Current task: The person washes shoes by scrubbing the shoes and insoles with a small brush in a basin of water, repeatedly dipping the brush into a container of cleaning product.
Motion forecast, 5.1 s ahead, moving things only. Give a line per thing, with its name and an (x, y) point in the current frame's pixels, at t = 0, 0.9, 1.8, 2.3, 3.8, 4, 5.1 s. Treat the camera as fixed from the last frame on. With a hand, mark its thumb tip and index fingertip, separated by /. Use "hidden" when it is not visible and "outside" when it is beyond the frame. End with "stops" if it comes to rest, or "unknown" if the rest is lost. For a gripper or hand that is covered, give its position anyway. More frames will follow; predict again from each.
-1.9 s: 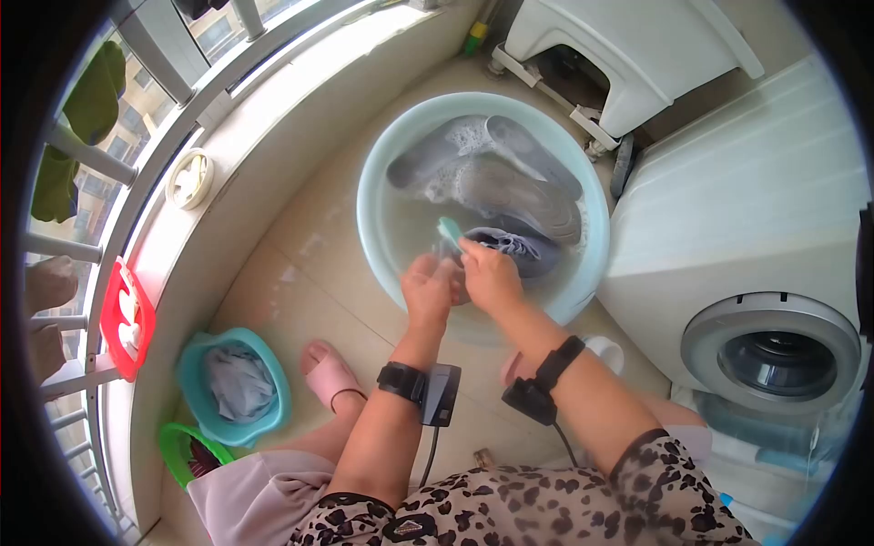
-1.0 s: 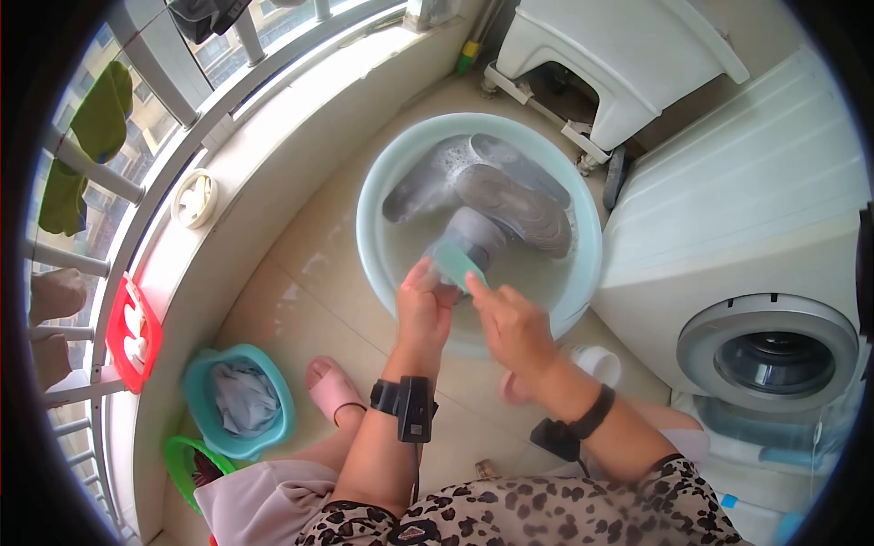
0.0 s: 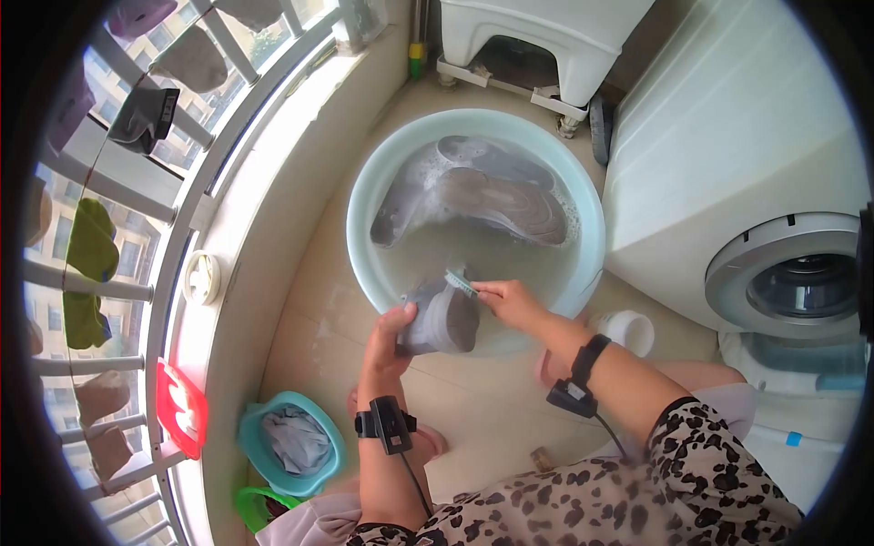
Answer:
small mint-green scrub brush: (463, 284) (454, 267) (571, 215) (565, 183) (466, 269) (505, 233) (480, 281)
gray lace-up sneaker: (438, 315) (420, 297) (483, 266) (499, 241) (488, 290) (492, 288) (499, 287)
left hand: (408, 305)/(423, 299) (381, 289)/(396, 286) (406, 297)/(412, 288) (492, 316)/(447, 265) (465, 285)/(461, 293) stops
right hand: (477, 296)/(470, 286) (466, 284)/(458, 269) (532, 238)/(538, 235) (531, 218)/(536, 216) (490, 287)/(484, 281) (513, 256)/(509, 247) (510, 299)/(500, 279)

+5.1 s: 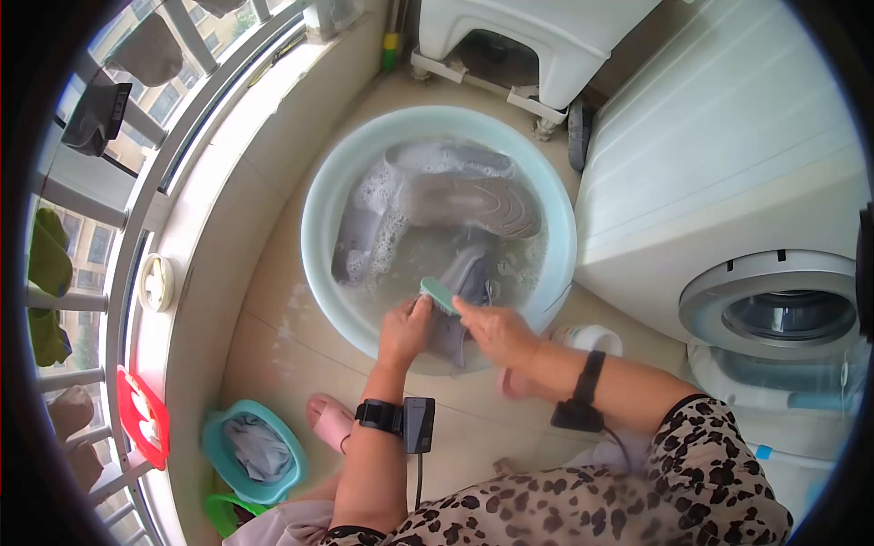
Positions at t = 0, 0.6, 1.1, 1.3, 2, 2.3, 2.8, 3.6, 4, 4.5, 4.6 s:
small mint-green scrub brush: (440, 296) (460, 270) (475, 251) (484, 256) (451, 223) (433, 248) (468, 241) (371, 303) (381, 304) (456, 267) (463, 274)
gray lace-up sneaker: (460, 302) (436, 289) (430, 290) (430, 290) (441, 293) (425, 285) (383, 286) (388, 274) (390, 279) (414, 267) (414, 266)
left hand: (424, 297)/(424, 301) (389, 286)/(420, 289) (389, 297)/(419, 288) (386, 296)/(422, 289) (364, 284)/(360, 281) (476, 343)/(447, 324) (335, 295)/(358, 275) (335, 292)/(349, 269) (347, 293)/(364, 269) (386, 282)/(405, 275) (405, 287)/(422, 292)
right hand: (471, 317)/(461, 295) (471, 272)/(468, 267) (478, 269)/(474, 268) (466, 275)/(482, 270) (468, 263)/(469, 267) (451, 286)/(456, 288) (473, 265)/(476, 269) (401, 331)/(384, 311) (409, 318)/(394, 296) (461, 288)/(474, 272) (458, 300)/(473, 279)

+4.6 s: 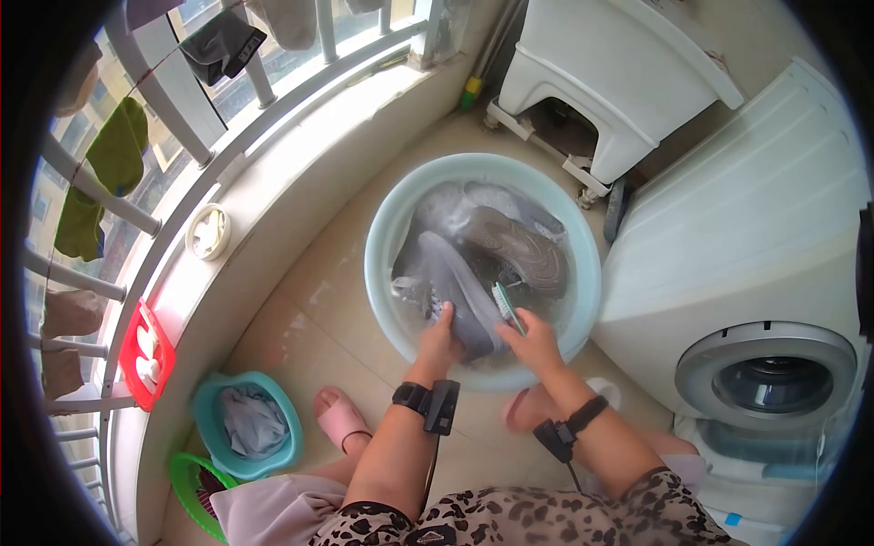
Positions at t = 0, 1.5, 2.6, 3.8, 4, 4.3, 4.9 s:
small mint-green scrub brush: (507, 306) (517, 298) (696, 414) hidden hidden (612, 428) (694, 400)
gray lace-up sneaker: (453, 293) (510, 295) stops
gray shoe insole: hidden (458, 276) (416, 374) (399, 377) (400, 376) (410, 380) (452, 367)
left hand: (449, 307)/(460, 316) (465, 315)/(465, 313) (380, 359)/(421, 336) (373, 351)/(402, 337) (374, 351)/(403, 338) (387, 356)/(416, 341) (424, 344)/(462, 330)
right hand: (499, 327)/(512, 313) (509, 315)/(507, 327) (708, 426)/(698, 425) (577, 416)/(577, 412) (582, 420)/(581, 418) (620, 426)/(616, 431) (721, 418)/(704, 412)

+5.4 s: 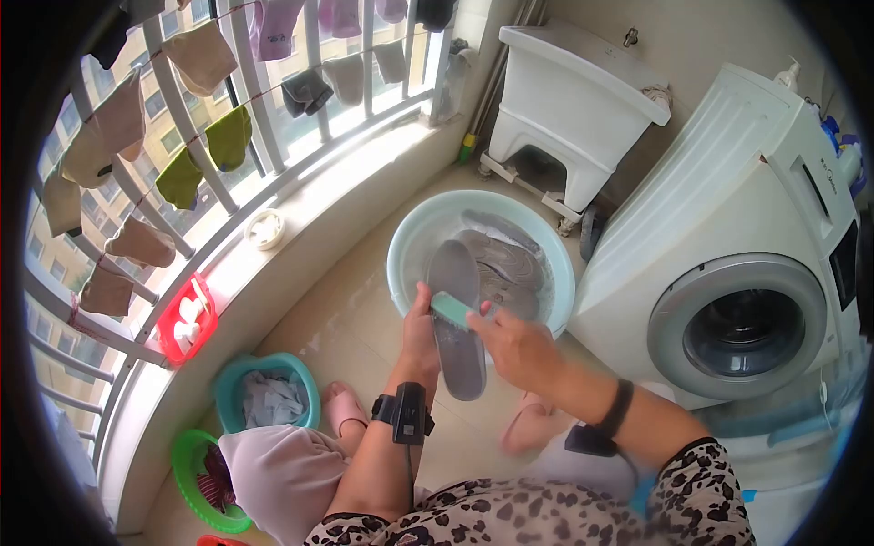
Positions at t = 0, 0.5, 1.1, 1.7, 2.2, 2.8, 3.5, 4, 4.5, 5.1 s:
small mint-green scrub brush: (455, 311) (485, 273) (463, 285) (449, 304) (464, 283) (478, 277) (450, 305) (460, 295) (489, 316) (445, 329)
gray shoe insole: (457, 321) (482, 328) (467, 327) (464, 341) (459, 330) (462, 338) (443, 299) (448, 285) (417, 296) (447, 328)
left hand: (421, 284)/(458, 282) (446, 284)/(481, 285) (433, 286)/(461, 284) (425, 280)/(460, 278) (424, 279)/(447, 278) (418, 271)/(445, 271) (420, 282)/(447, 272) (422, 282)/(451, 273) (394, 287)/(418, 283) (421, 307)/(450, 305)
right hand: (493, 338)/(477, 314) (501, 301)/(494, 282) (483, 319)/(479, 304) (470, 343)/(462, 318) (486, 321)/(478, 295) (478, 309)/(485, 278) (477, 338)/(473, 322) (475, 328)/(472, 305) (506, 319)/(507, 319) (471, 348)/(459, 335)

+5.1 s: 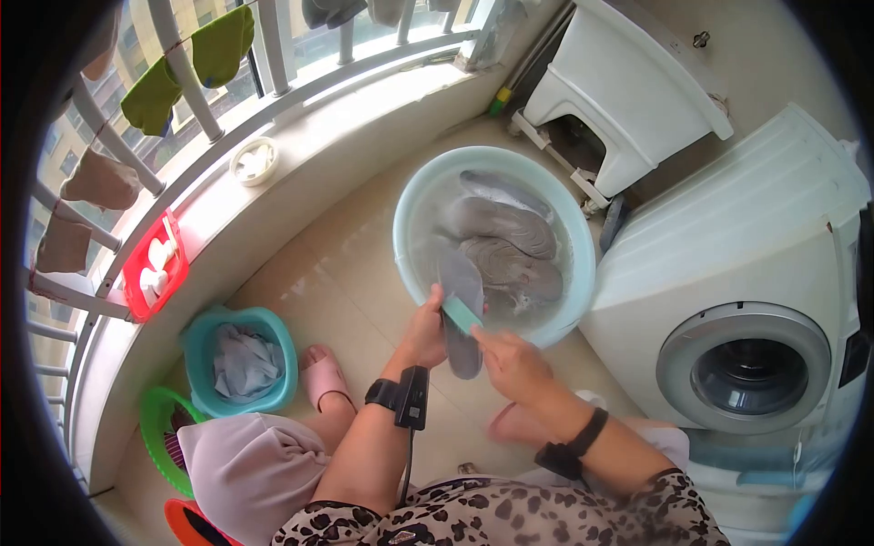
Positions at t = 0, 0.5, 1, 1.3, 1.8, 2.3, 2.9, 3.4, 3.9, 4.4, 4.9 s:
small mint-green scrub brush: (463, 317) (498, 268) (462, 324) (495, 277) (500, 279) (473, 310) (506, 276) (524, 284) (506, 298) (482, 315) (492, 284)
gray shoe insole: (462, 311) (486, 312) (462, 338) (483, 354) (490, 355) (471, 341) (505, 355) (486, 317) (497, 282) (473, 275) (481, 287)
left hand: (434, 282)/(468, 284) (463, 279)/(495, 283) (442, 275)/(472, 279) (475, 278)/(487, 273) (466, 283)/(499, 289) (445, 273)/(483, 280) (473, 287)/(501, 293) (448, 261)/(480, 262) (488, 286)/(505, 287) (464, 270)/(487, 271) (465, 280)/(496, 281)
right hand: (490, 345)/(479, 326) (505, 296)/(507, 272) (479, 364)/(477, 334) (515, 311)/(510, 299) (507, 324)/(504, 297) (488, 350)/(484, 327) (510, 314)/(509, 289) (525, 311)/(533, 292) (517, 304)/(520, 289) (503, 353)/(497, 331) (501, 317)/(498, 297)

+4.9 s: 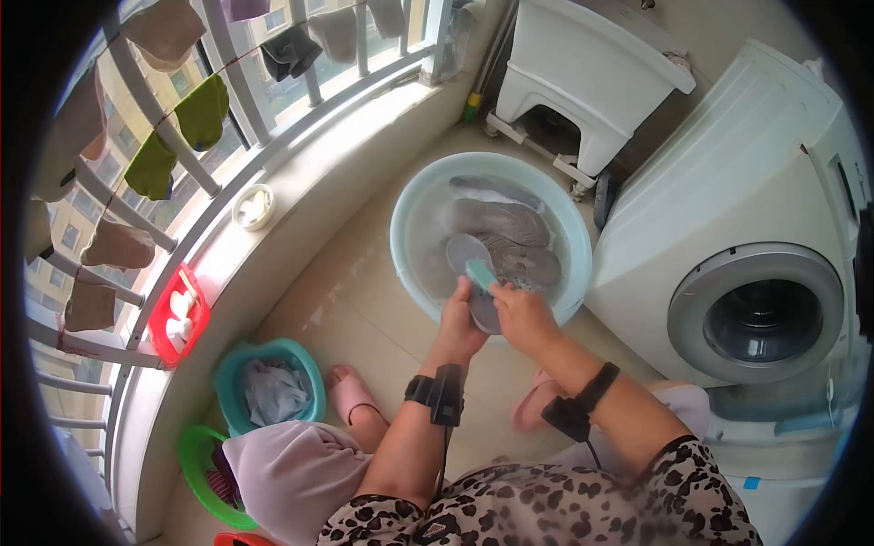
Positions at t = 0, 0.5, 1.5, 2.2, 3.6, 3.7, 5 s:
small mint-green scrub brush: (482, 277) (466, 321) (484, 318) (499, 266) (468, 311) (476, 306) (484, 313)
gray shoe insole: (475, 283) (454, 282) (461, 290) (487, 304) (477, 303) (485, 314) (480, 292)
left hand: (458, 279)/(488, 275) (429, 271)/(460, 263) (439, 265)/(469, 261) (458, 271)/(491, 272) stops
right hand: (496, 306)/(490, 288) (488, 357)/(483, 343) (502, 357)/(501, 326) (508, 294)/(507, 272) (490, 337)/(485, 316) (492, 340)/(487, 317) (503, 341)/(501, 321)

